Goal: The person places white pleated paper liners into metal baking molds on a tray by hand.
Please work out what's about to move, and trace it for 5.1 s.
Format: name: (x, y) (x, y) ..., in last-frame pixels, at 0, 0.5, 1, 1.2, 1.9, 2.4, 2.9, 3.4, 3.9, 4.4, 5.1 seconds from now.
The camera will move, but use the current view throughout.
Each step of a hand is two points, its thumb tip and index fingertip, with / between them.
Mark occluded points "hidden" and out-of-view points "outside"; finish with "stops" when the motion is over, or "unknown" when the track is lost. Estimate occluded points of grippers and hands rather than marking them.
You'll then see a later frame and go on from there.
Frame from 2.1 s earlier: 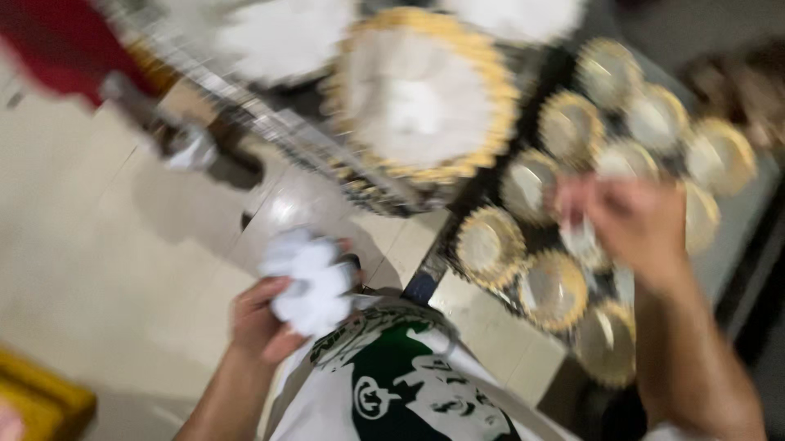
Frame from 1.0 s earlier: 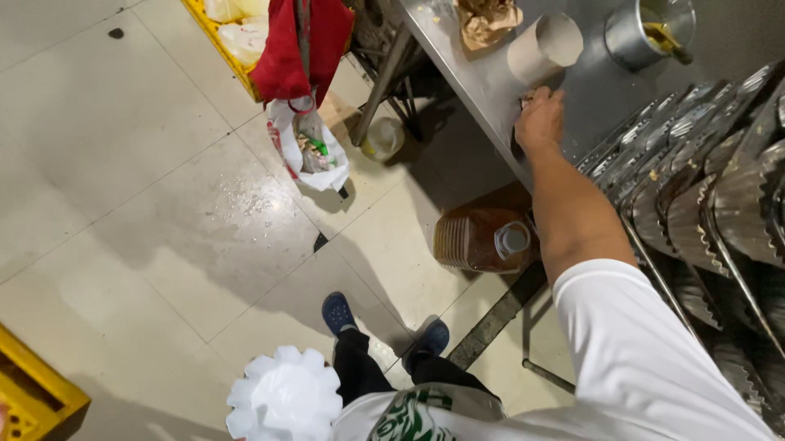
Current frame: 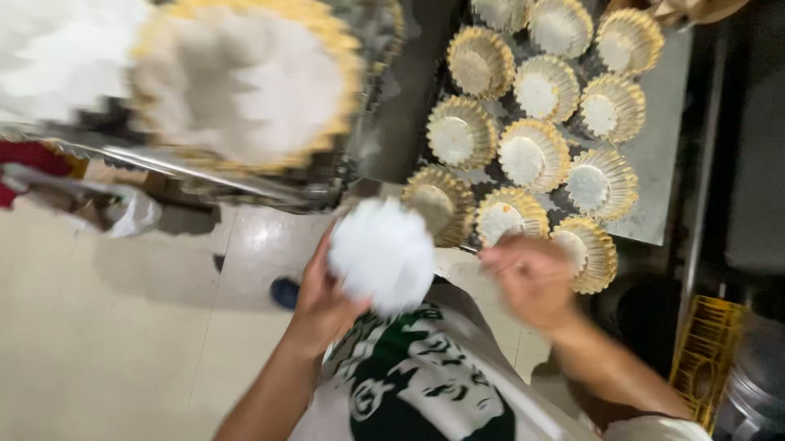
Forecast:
stack of white pleated paper liners: (381, 255) (417, 143) (424, 141) (425, 142) (443, 142) (434, 128) (423, 129) (426, 137) (428, 127) (417, 131) (418, 135)
white pleated paper liner: hidden hidden (460, 130) (495, 100) outside outside stops
white pleated paper liner: hidden hidden hidden hidden hidden hidden outside (570, 24) (593, 1) stops
white pleated paper liner: hidden hidden hidden hidden hidden hidden hidden hidden hidden outside (640, 34)
left hand: (380, 289)/(357, 224) (431, 187)/(378, 108) (428, 190)/(399, 104) (421, 190)/(405, 106) (434, 193)/(414, 106) (447, 179)/(403, 98) (430, 177)/(392, 107) (430, 184)/(397, 110) (442, 171)/(394, 97) (418, 179)/(390, 113) (426, 183)/(394, 112)
right hand: (485, 247)/(475, 252) (451, 174)/(451, 110) (478, 162)/(469, 144) (534, 126)/(519, 129) (510, 6)/outside (481, 141)/(461, 108) (765, 7)/(744, 10) (561, 60)/(552, 22) (472, 159)/(453, 102) outside (619, 66)/(621, 25)

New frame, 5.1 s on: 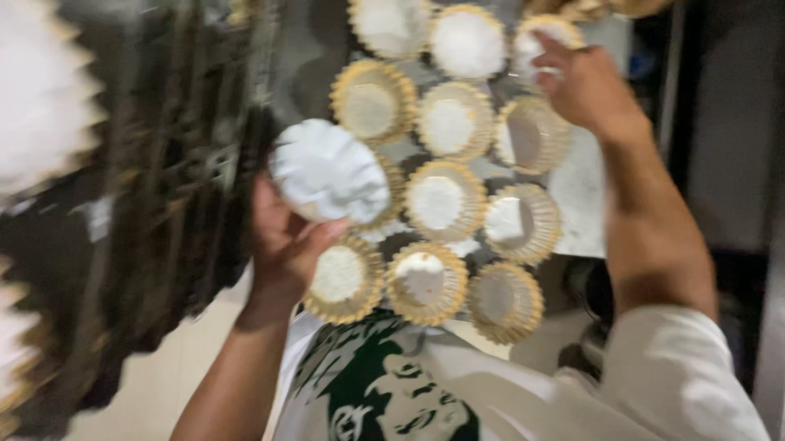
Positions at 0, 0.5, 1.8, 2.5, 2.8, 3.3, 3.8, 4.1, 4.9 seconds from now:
stack of white pleated paper liners: (329, 173) (336, 168) (345, 193) (342, 177) (332, 180) (337, 184) (371, 183) (366, 190) (321, 206)
white pleated paper liner: (543, 49) (532, 62) stops
white pleated paper liner: hidden hidden (400, 90) (365, 111) stops
white pleated paper liner: hidden hidden hidden (341, 183) (484, 72) (455, 119) (417, 125) stops
white pleated paper liner: hidden hidden hidden hidden hidden hidden hidden (436, 155) (497, 143)
left hand: (341, 223)/(303, 151) (357, 214)/(293, 142) (346, 250)/(309, 167) (360, 223)/(303, 151) (347, 228)/(295, 152) (354, 232)/(297, 151) (385, 233)/(329, 152) (376, 241)/(323, 159) (343, 252)/(271, 182)
right hand: (539, 72)/(535, 32) (373, 194)/(351, 139) (397, 120)/(386, 88) (395, 197)/(383, 135) (533, 114)/(560, 94) (458, 150)/(450, 127) (414, 215)/(400, 156) (498, 157)/(508, 139) (457, 149)/(444, 126)

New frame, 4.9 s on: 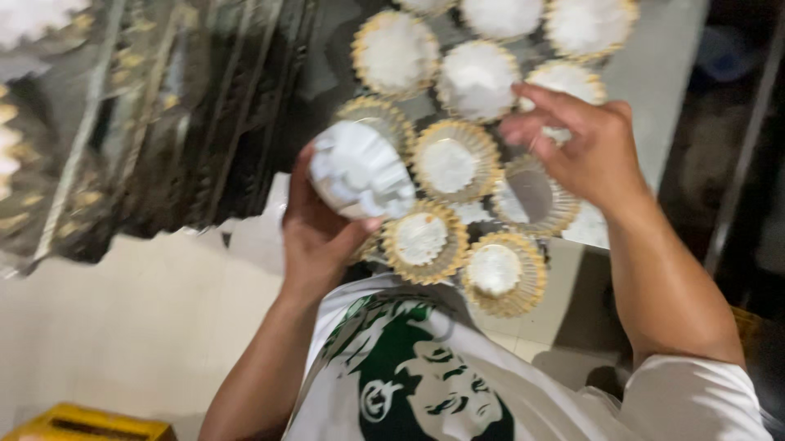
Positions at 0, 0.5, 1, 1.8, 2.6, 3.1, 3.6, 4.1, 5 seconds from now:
stack of white pleated paper liners: (362, 172) (379, 167) (398, 189) (447, 176) (444, 182) (413, 180) (400, 180) (433, 179) (395, 181)
white pleated paper liner: hidden hidden (456, 125) (423, 117) stops
white pleated paper liner: hidden hidden hidden hidden (457, 182) (592, 99) (493, 138) (516, 131) (516, 131)
left hand: (378, 220)/(316, 142) (384, 216)/(338, 138) (399, 237)/(363, 162) (447, 223)/(419, 139) (444, 235)/(413, 145) (409, 232)/(393, 152) (405, 226)/(374, 148) (438, 226)/(406, 144) (394, 237)/(369, 158)
right hand: (510, 128)/(500, 100) (422, 198)/(410, 143) (465, 157)/(452, 128) (480, 209)/(482, 157) (473, 216)/(477, 206) (608, 157)/(600, 145) (502, 168)/(487, 165) (466, 213)/(458, 181) (581, 183)/(564, 174)

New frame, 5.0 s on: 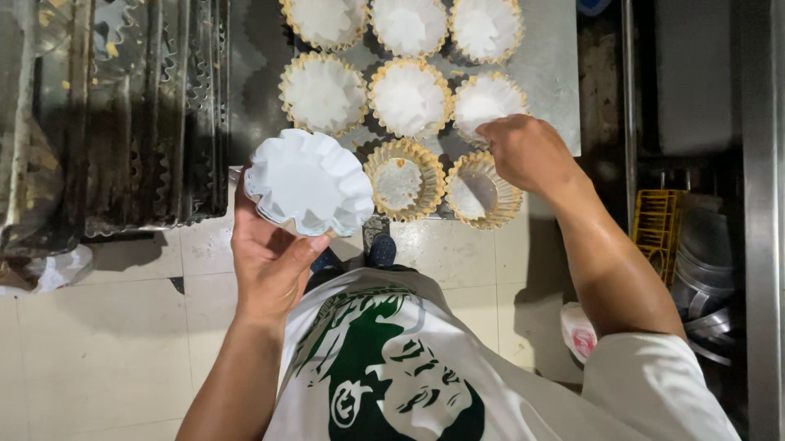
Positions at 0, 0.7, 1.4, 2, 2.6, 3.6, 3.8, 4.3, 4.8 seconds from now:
stack of white pleated paper liners: (309, 183) (310, 192) (309, 197) (281, 235) (284, 244) (325, 246) (326, 246) (309, 249) (303, 246)
white pleated paper liner: hidden hidden (321, 160) (417, 158) (405, 174) stops
white pleated paper liner: hidden hidden hidden (364, 163) (364, 163) (337, 231) (327, 248) (390, 130) (338, 165)
left hand: (322, 240)/(276, 166) (333, 238)/(265, 167) (318, 250)/(275, 175) (286, 285)/(259, 220) (290, 294)/(259, 233) (320, 302)/(301, 200) (336, 270)/(311, 201) (296, 283)/(279, 228) (296, 285)/(260, 222)
right hand: (500, 137)/(484, 132) (358, 218)/(337, 186) (427, 161)/(417, 141) (457, 181)/(441, 178) (426, 158)/(399, 161) (357, 280)/(383, 250) (356, 277)/(368, 257) (422, 184)/(412, 189) (356, 200)/(350, 189)

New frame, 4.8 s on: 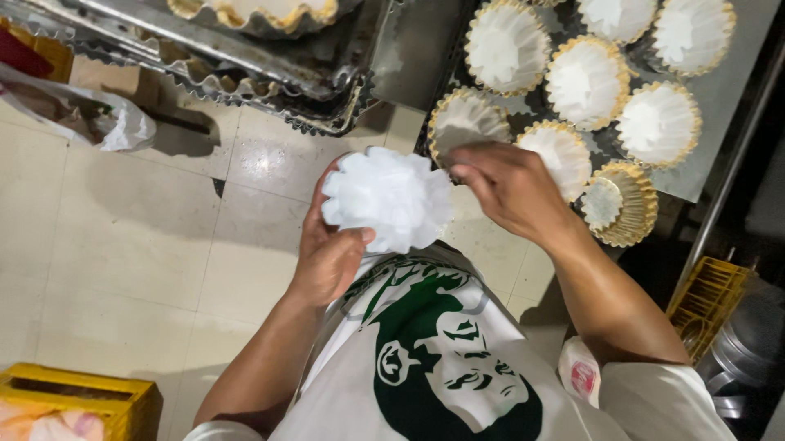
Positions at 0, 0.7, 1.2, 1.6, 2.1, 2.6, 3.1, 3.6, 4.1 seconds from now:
stack of white pleated paper liners: (384, 200) (346, 197) (331, 196) (311, 200) (286, 228) outside outside (318, 277) (410, 113)
metal tray of fluted baking molds: (600, 51) (600, 51) (600, 51) (513, 34) (518, 41) hidden outside outside outside
white pleated paper liner: (617, 12) hidden hidden outside outside hidden hidden hidden hidden
white pleated paper liner: (693, 34) (693, 34) (693, 34) (618, 20) outside hidden hidden hidden hidden
white pleated paper liner: (507, 47) (507, 47) (507, 47) (407, 38) outside hidden hidden hidden hidden
white pleated paper liner: (587, 82) (587, 82) (587, 82) (494, 71) outside hidden hidden hidden hidden
white pleated paper liner: (507, 47) (507, 47) (507, 47) (407, 38) (402, 42) hidden hidden hidden hidden
white pleated paper liner: (587, 82) (587, 82) (587, 82) (494, 71) (498, 86) hidden outside hidden hidden
white pleated paper liner: (657, 123) (657, 123) (657, 123) (576, 113) (587, 138) (585, 10) outside outside outside
white pleated paper liner: (554, 157) (554, 157) (554, 157) (453, 158) (455, 175) outside outside outside hidden
white pleated paper liner: (470, 127) (491, 120) (491, 120) (374, 130) (356, 135) hidden outside hidden hidden
white pleated paper liner: hidden (625, 173) (563, 194) (513, 194) (532, 224) (765, 135) outside (192, 39) (192, 39)
left hand: (368, 237)/(346, 161) (339, 199)/(341, 171) (320, 186)/(340, 163) (298, 187)/(317, 163) (266, 198)/(290, 181) outside outside (268, 266)/(310, 221) (365, 169)/(378, 61)
right hand: (457, 170)/(454, 157) (618, 205)/(605, 201) (580, 219)/(574, 206) (618, 103)/(610, 97) (600, 124)/(607, 106) outside outside outside (433, 168)/(422, 138)

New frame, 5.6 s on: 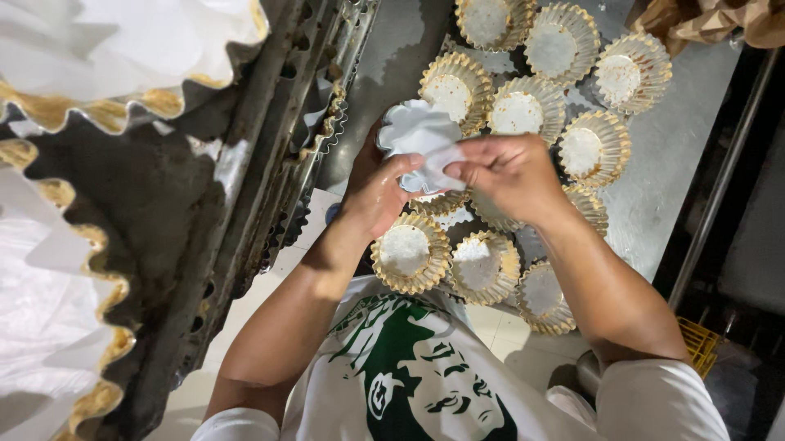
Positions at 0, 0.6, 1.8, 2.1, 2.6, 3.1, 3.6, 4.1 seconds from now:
stack of white pleated paper liners: (418, 147) (371, 257) (160, 332) (148, 365) (214, 291) (329, 289) (418, 164) (426, 157)
white pleated paper liner: (435, 159) outside hidden hidden hidden hidden (501, 13) (501, 13)
left hand: (414, 161)/(403, 114) (348, 295)/(362, 222) (150, 373)/(138, 305) (151, 374)/(145, 318) (191, 344)/(189, 262) (313, 327)/(311, 237) (432, 207)/(384, 122) (434, 194)/(391, 113)
right hand: (455, 167)/(451, 157) (490, 21)/(480, 15) (204, 9)/outside outside (274, 15)/(270, 9) (419, 259)/(418, 263) (453, 207)/(447, 144) (509, 133)/(506, 116)

